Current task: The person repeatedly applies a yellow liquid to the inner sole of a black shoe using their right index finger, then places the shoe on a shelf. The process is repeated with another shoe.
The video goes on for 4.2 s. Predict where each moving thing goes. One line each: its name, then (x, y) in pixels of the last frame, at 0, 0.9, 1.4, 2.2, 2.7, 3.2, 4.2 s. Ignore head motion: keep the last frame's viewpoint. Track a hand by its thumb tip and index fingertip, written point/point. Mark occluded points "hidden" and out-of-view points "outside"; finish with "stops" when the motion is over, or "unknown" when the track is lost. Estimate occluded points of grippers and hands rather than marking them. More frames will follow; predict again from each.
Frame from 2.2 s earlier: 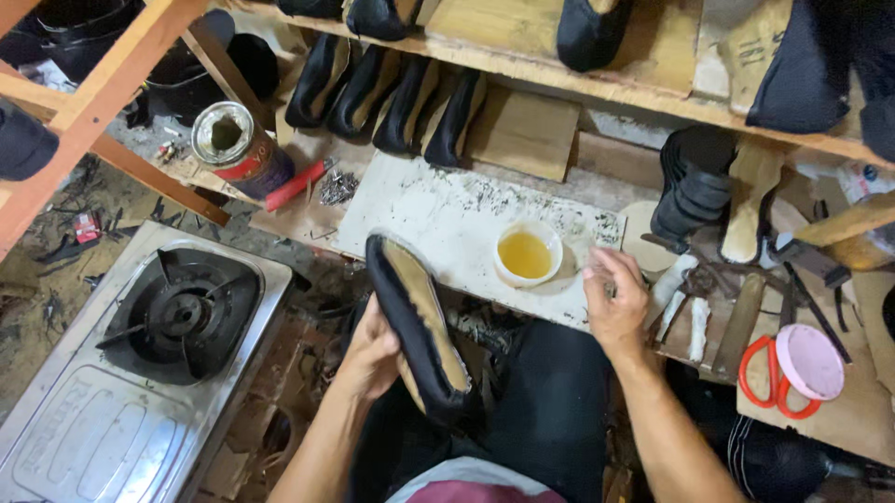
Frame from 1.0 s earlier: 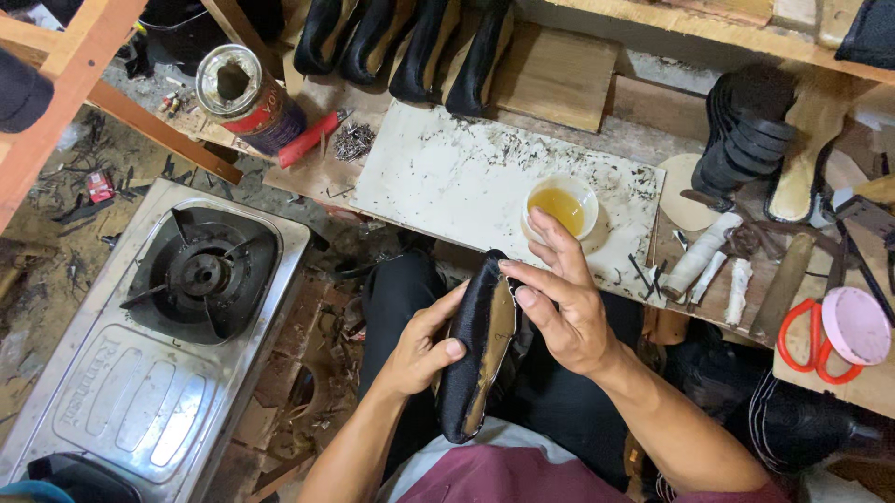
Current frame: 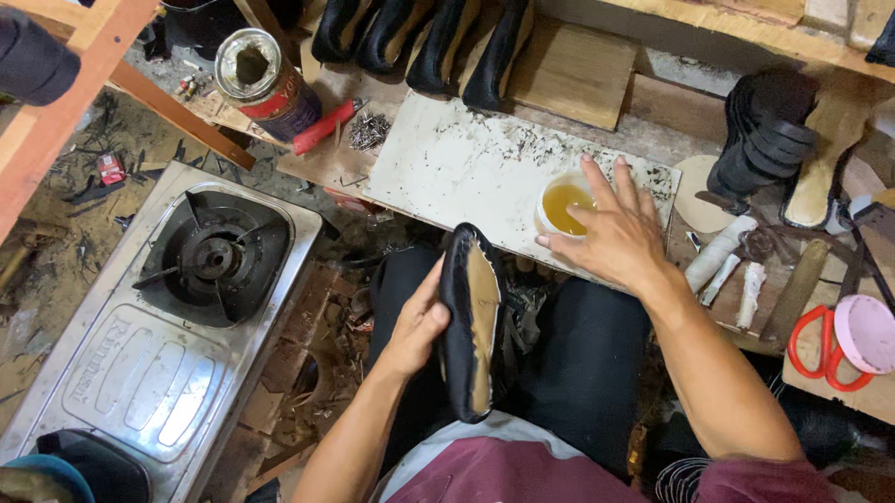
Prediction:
black shoe with tan sole: (471, 321) (488, 339) (484, 339) (486, 339) (468, 322) (460, 328) (483, 340)
left hand: (446, 310)/(453, 254) (473, 349)/(480, 281) (477, 340)/(482, 276) (482, 331)/(487, 273) (441, 285)/(453, 255) (437, 306)/(448, 262) (468, 302)/(489, 265)
right hand: (546, 240)/(570, 215) (524, 295)/(502, 266) (517, 295)/(503, 273) (517, 297)/(507, 279) (524, 287)/(522, 267) (569, 231)/(580, 220) (518, 315)/(498, 299)

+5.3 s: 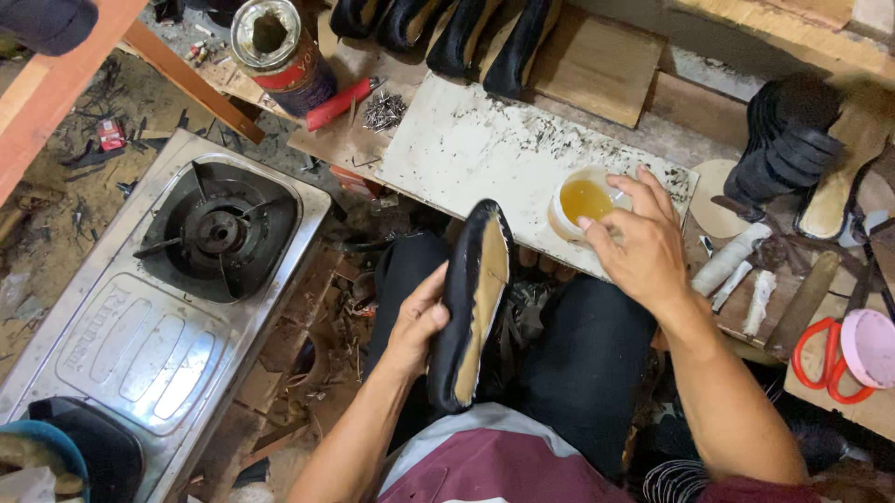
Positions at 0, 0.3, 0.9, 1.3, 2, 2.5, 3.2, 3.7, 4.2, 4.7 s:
black shoe with tan sole: (470, 306) (495, 333) (496, 316) (495, 306) (463, 268) (484, 259) (496, 252) (489, 257) (491, 257) (504, 263)
left hand: (443, 308)/(457, 262) (469, 340)/(484, 285) (473, 310)/(493, 265) (475, 300)/(488, 257) (430, 282)/(445, 238) (454, 278)/(458, 227) (470, 271)/(470, 222) (460, 260)/(471, 222) (460, 254)/(475, 222) (476, 258)/(489, 228)
right hand: (580, 229)/(594, 234) (550, 275)/(532, 245) (520, 320)/(501, 304) (515, 325)/(501, 308) (585, 236)/(597, 225) (545, 297)/(539, 281) (506, 355)/(485, 333) (574, 245)/(576, 228) (586, 212)/(602, 220) (498, 352)/(479, 325)

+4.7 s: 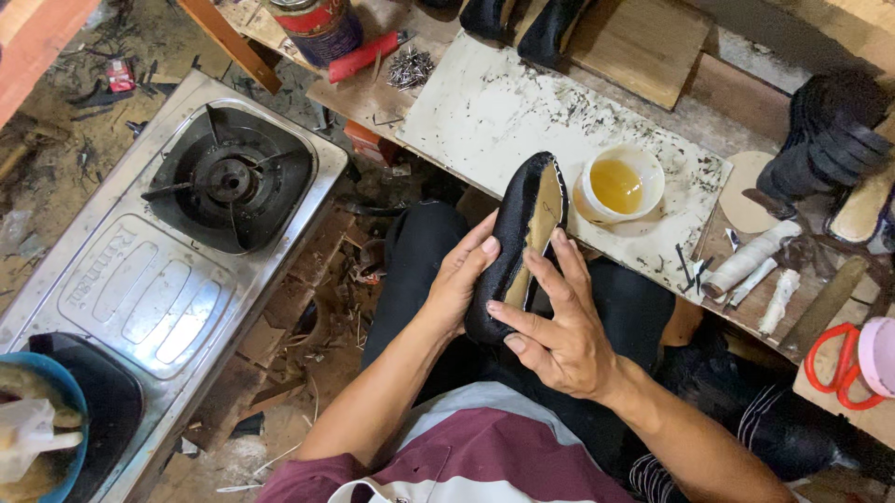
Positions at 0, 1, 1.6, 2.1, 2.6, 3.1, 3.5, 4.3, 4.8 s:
black shoe with tan sole: (520, 247) (510, 267) (499, 254) (515, 258) (516, 256) (520, 258) (469, 225) (475, 282) (489, 295)
left hand: (493, 240)/(508, 210) (486, 247)/(511, 229) (471, 233)/(497, 219) (488, 237)/(514, 221) (496, 247)/(505, 214) (489, 259)/(501, 218) (435, 248)/(456, 206) (441, 266)/(475, 240) (457, 285)/(490, 244)
right hand: (508, 338)/(491, 309) (560, 276)/(559, 252) (597, 214)/(605, 222) (503, 349)/(487, 324) (508, 353)/(495, 332) (521, 323)/(509, 299) (507, 343)/(564, 251) (597, 207)/(619, 215) (554, 264)/(551, 224)

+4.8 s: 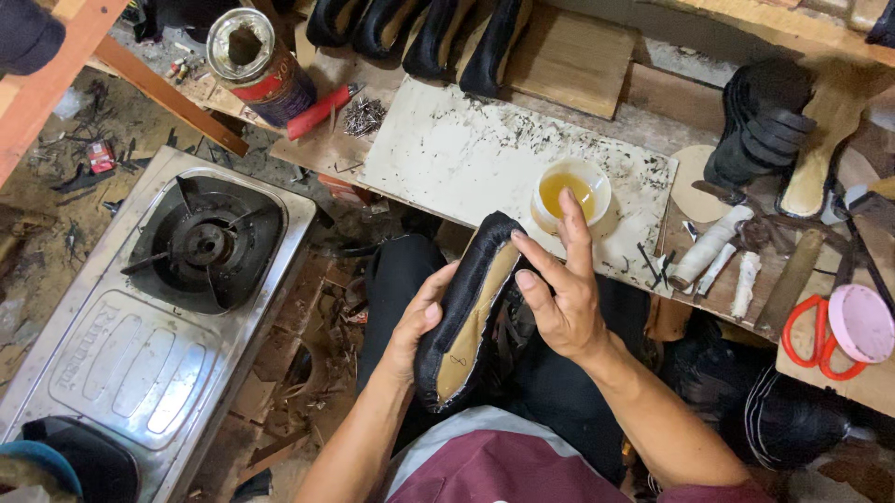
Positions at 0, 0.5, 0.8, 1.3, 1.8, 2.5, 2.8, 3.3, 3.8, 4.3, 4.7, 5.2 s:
black shoe with tan sole: (468, 313) (470, 316) (470, 314) (458, 300) (471, 302) (476, 305) (476, 307) (477, 310) (462, 308) (474, 310) (479, 306) (482, 299)
left hand: (433, 308)/(465, 263) (441, 311)/(468, 267) (440, 311)/(467, 266) (423, 296)/(447, 247) (441, 310)/(452, 257) (453, 316)/(460, 263) (454, 316)/(464, 267) (454, 305)/(469, 264) (424, 294)/(456, 253) (441, 306)/(462, 258) (446, 310)/(467, 258) (449, 303)/(468, 253)
right hand: (522, 274)/(515, 237) (514, 272)/(506, 244) (530, 261)/(526, 240) (560, 227)/(577, 218) (516, 283)/(520, 238) (508, 273)/(513, 231) (506, 271)/(503, 239) (505, 265)/(499, 243) (542, 221)/(561, 190) (541, 276)/(532, 263) (511, 276)/(499, 243) (496, 325)/(477, 309)

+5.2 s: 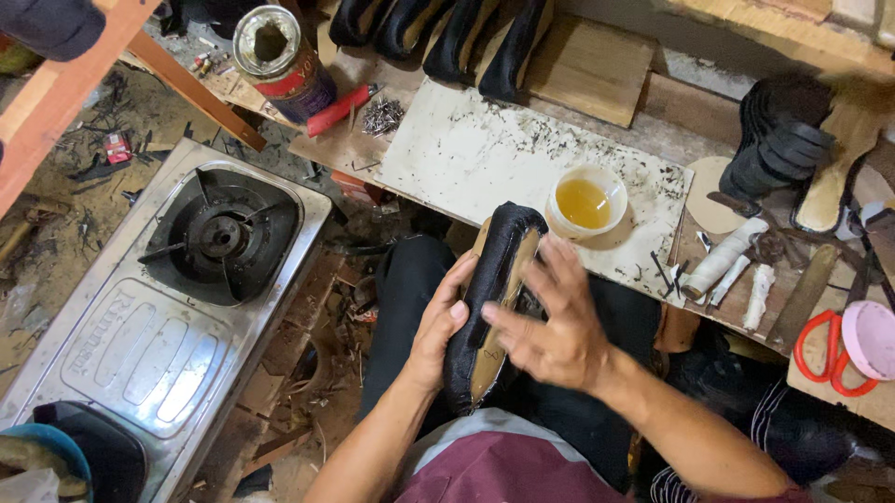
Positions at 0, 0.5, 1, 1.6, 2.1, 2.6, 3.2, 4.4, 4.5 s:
black shoe with tan sole: (491, 306) (492, 306) (479, 297) (486, 303) (492, 295) (499, 292) (483, 291) (504, 277) (501, 278)
left hand: (458, 308)/(478, 259) (461, 303)/(477, 258) (440, 283)/(465, 243) (448, 300)/(474, 251) (454, 291)/(479, 246) (462, 284)/(484, 245) (448, 283)/(474, 235) (471, 267)/(498, 222) (470, 266)/(500, 221)
right hand: (504, 332)/(486, 315) (498, 347)/(485, 328) (555, 227)/(568, 200) (510, 336)/(501, 290) (512, 329)/(497, 301) (497, 338)/(482, 310) (561, 234)/(586, 212) (501, 351)/(484, 324) (509, 348)/(493, 325)

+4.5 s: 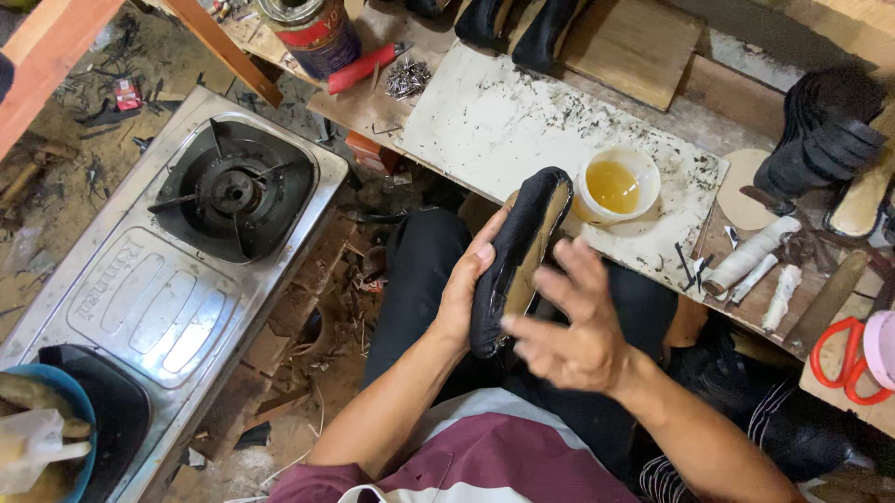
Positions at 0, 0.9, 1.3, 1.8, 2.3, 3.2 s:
left hand: (488, 249)/(520, 204) (496, 234)/(529, 208) (490, 234)/(525, 213) (487, 231)/(528, 216) (484, 237)/(512, 200) (484, 279)/(507, 216)
right hand: (520, 335)/(507, 310) (514, 332)/(498, 304) (504, 350)/(488, 327) (499, 345)/(486, 327) (503, 359)/(488, 341) (517, 339)/(505, 318)

